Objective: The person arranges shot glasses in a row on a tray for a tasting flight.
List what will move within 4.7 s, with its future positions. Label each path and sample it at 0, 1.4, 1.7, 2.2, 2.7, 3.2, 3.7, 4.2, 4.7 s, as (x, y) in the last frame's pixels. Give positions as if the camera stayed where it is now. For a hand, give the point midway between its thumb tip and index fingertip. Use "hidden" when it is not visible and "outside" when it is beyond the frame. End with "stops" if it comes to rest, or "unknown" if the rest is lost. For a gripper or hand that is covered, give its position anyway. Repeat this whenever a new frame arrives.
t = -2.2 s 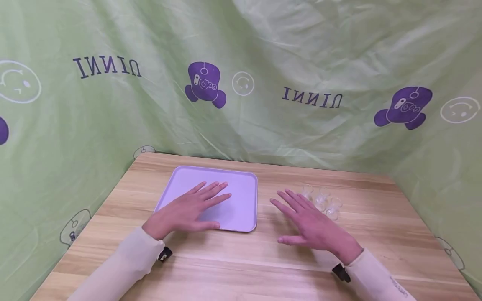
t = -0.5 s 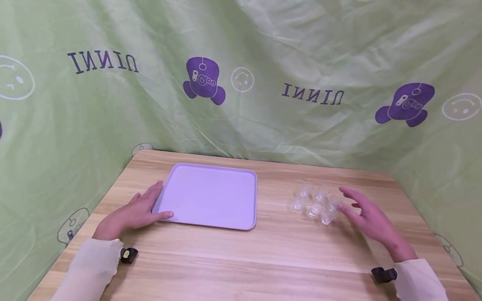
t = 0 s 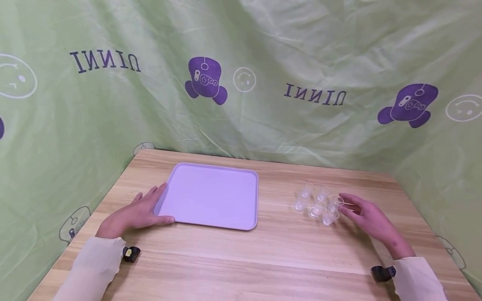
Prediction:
clear shot glass: (335, 205) (338, 205) (342, 204) (344, 195) (328, 186) (298, 182) (272, 179) (247, 181) (223, 184)
right hand: (341, 203) (340, 205) (343, 202) (347, 194) (329, 185) (298, 182) (271, 179) (246, 181) (223, 185)

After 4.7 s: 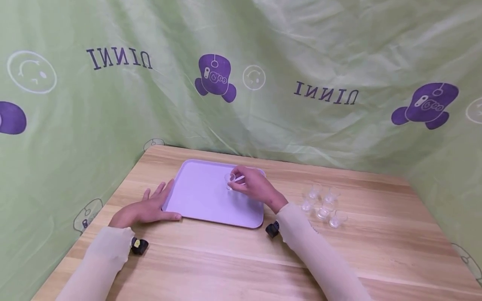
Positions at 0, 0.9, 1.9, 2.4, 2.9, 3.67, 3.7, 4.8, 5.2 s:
clear shot glass: (230, 181) (199, 179) (188, 178) stops
right hand: (230, 183) (198, 178) (184, 178) (186, 179) (186, 179) (195, 171) (197, 170) (305, 187) (342, 199)

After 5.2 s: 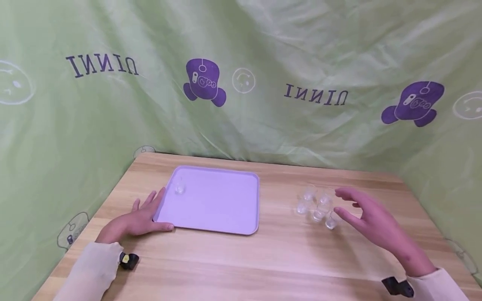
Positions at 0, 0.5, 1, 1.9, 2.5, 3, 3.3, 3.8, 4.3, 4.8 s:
clear shot glass: (332, 221) (332, 221) (332, 221) (331, 220) (333, 220) (337, 217) (333, 213) (320, 210) (289, 204) (265, 201)
right hand: (335, 201) (336, 210) (334, 215) (331, 219) (333, 221) (338, 217) (334, 214) (319, 212) (288, 206) (263, 203)

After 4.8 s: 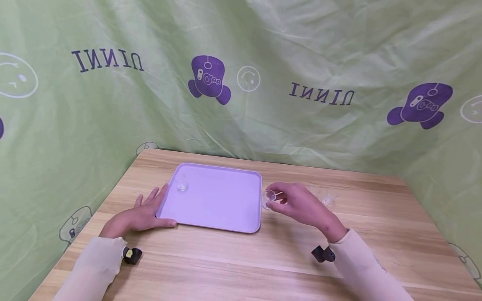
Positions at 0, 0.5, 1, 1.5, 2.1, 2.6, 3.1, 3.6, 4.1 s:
clear shot glass: (269, 200) (246, 195) (228, 192) (209, 189) (200, 184) (196, 185) (194, 184) stops
right hand: (266, 202) (244, 196) (225, 193) (206, 190) (195, 184) (192, 183) (190, 182) (190, 185) (191, 187)

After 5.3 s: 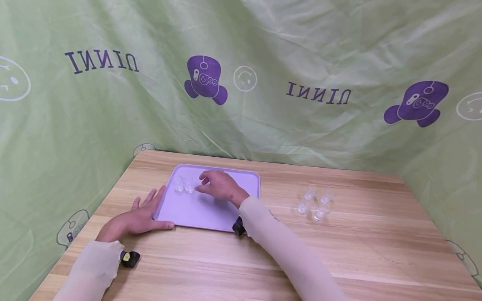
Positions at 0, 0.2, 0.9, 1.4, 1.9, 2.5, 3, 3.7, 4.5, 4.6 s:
right hand: (197, 185) (202, 184) (233, 193) (267, 198) (301, 193) (320, 201) (320, 206) (322, 210) stops

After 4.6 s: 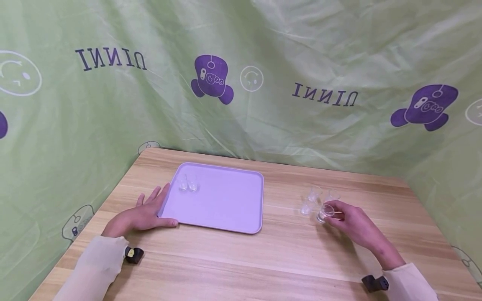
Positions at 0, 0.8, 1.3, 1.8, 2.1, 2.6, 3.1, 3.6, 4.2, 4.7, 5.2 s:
clear shot glass: (325, 214) (328, 214) (331, 203) (311, 197) (296, 199) (277, 199) (258, 196) (239, 194) (221, 189) (211, 185) (207, 186)
right hand: (325, 214) (328, 214) (332, 203) (312, 198) (295, 199) (274, 199) (256, 198) (237, 194) (218, 189) (209, 187) (204, 186)

